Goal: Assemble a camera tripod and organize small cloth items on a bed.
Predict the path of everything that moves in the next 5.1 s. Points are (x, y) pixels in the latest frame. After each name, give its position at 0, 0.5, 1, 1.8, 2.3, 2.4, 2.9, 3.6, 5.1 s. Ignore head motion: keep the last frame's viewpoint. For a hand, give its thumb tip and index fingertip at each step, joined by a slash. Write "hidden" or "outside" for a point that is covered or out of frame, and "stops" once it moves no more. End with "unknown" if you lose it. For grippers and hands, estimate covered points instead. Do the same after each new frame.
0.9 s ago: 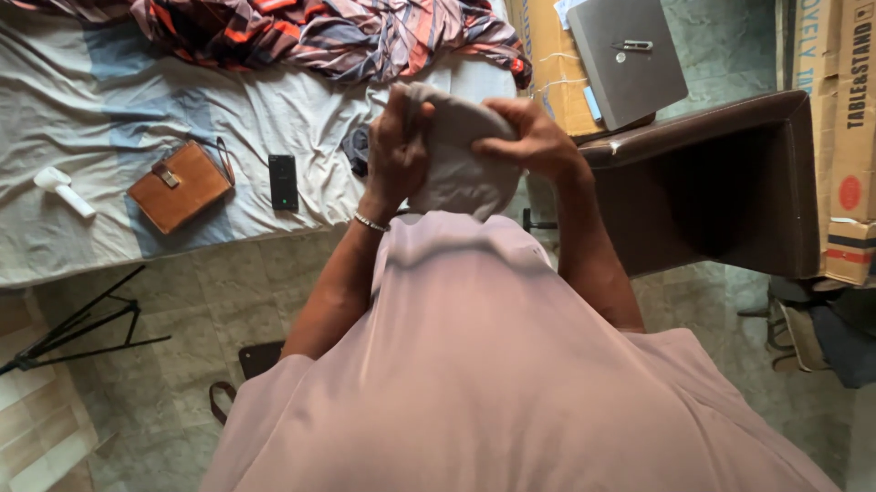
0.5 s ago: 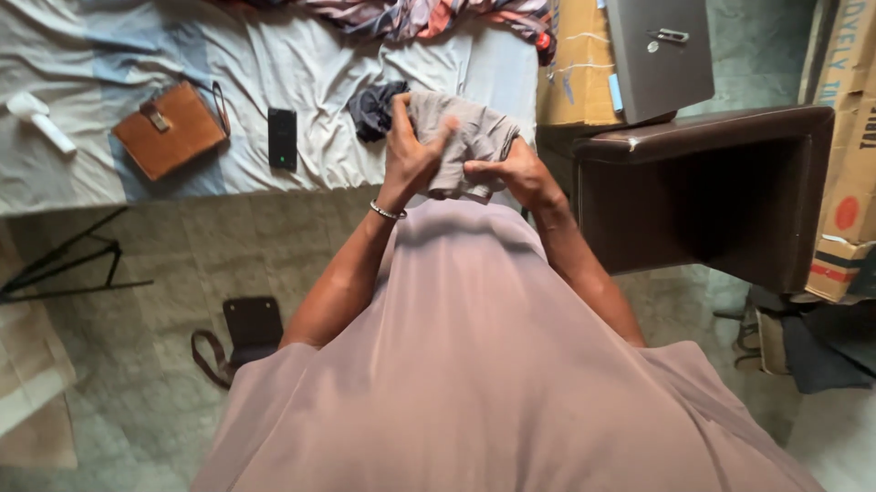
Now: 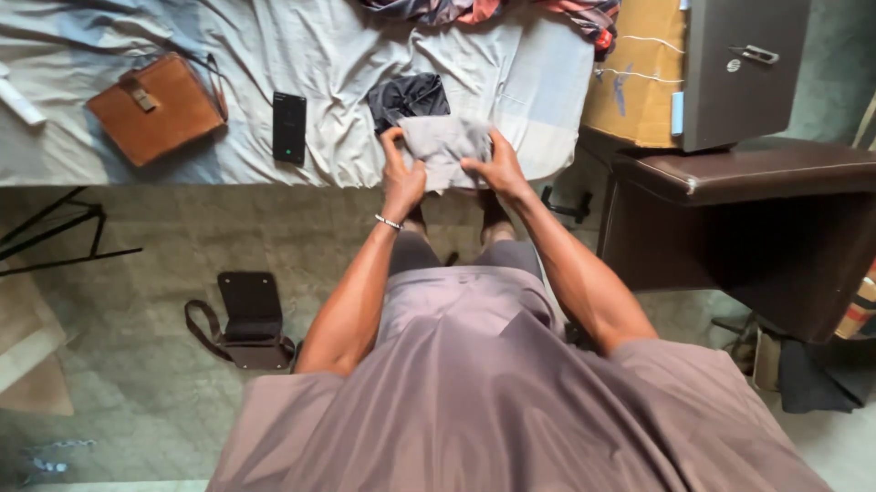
folded light gray cloth: (445, 150) (415, 102) (417, 107) (405, 100) (405, 100) (405, 100) (405, 100) hidden hidden
left hand: (423, 160)/(404, 129) (402, 128)/(403, 100) (424, 144)/(418, 129) (582, 266)/(593, 248) (582, 406)/(593, 390) (595, 430)/(607, 415) (671, 444)/(678, 432) outside/(818, 487) outside
right hand: (460, 161)/(472, 128) (428, 126)/(418, 92) (457, 154)/(453, 131) (614, 276)/(625, 261) (583, 411)/(603, 405) (592, 421)/(616, 419) (667, 474)/(682, 466) outside outside

